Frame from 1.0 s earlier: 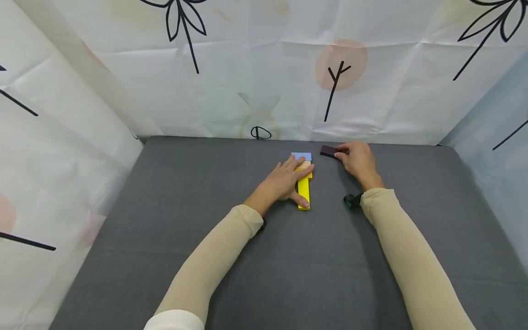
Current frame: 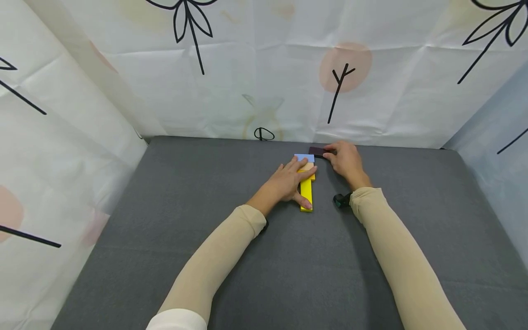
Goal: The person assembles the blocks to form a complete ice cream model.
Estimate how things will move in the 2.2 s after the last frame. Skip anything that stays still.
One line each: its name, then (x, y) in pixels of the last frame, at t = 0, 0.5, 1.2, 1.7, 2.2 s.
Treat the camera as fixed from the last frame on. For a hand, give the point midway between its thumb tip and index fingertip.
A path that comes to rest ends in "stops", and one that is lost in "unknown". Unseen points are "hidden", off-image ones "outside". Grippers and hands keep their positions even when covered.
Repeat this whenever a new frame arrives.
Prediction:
dark brown rectangular block: (318, 151) (310, 151) (304, 151) stops
right hand: (325, 151) (318, 150) (312, 149) stops

